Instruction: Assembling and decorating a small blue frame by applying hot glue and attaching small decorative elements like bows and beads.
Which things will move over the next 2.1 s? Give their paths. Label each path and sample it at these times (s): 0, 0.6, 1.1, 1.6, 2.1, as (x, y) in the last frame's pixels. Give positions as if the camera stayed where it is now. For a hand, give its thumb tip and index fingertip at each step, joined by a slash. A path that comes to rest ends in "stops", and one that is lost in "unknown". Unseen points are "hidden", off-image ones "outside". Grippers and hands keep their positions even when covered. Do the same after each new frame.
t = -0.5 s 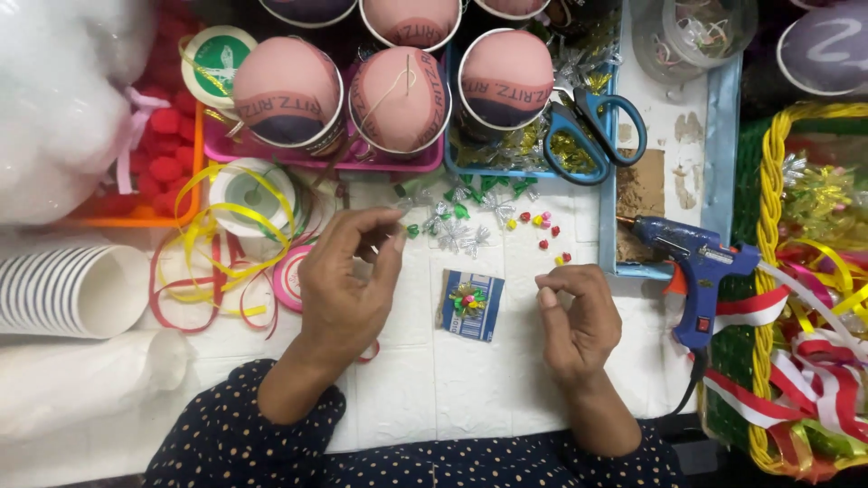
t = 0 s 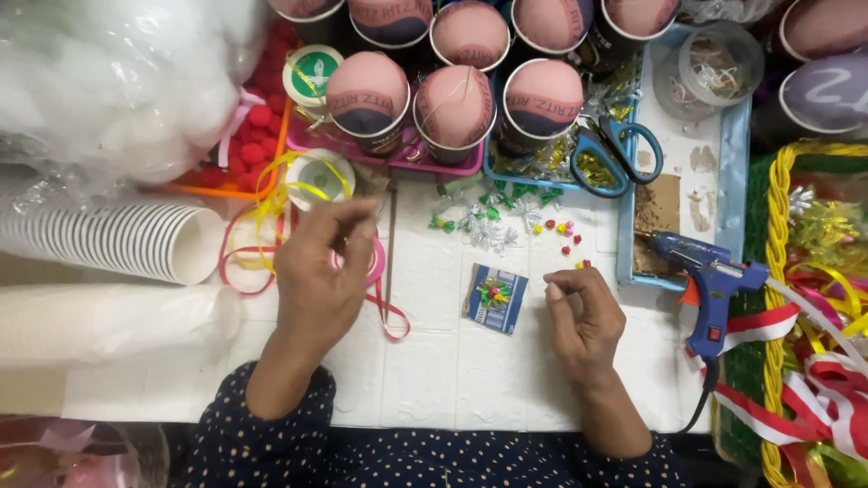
thin wooden stick: (391, 251) (448, 256) (509, 261) (597, 250) (579, 262)
left hand: (371, 223)/(377, 208) (387, 229)/(390, 210) (484, 284)/(502, 256) (503, 266)/(513, 251) (488, 284)/(487, 277)
right hand: (561, 283)/(549, 279) (553, 285)/(539, 284) (531, 307)/(525, 283) (558, 266)/(559, 256) (545, 272)/(549, 267)

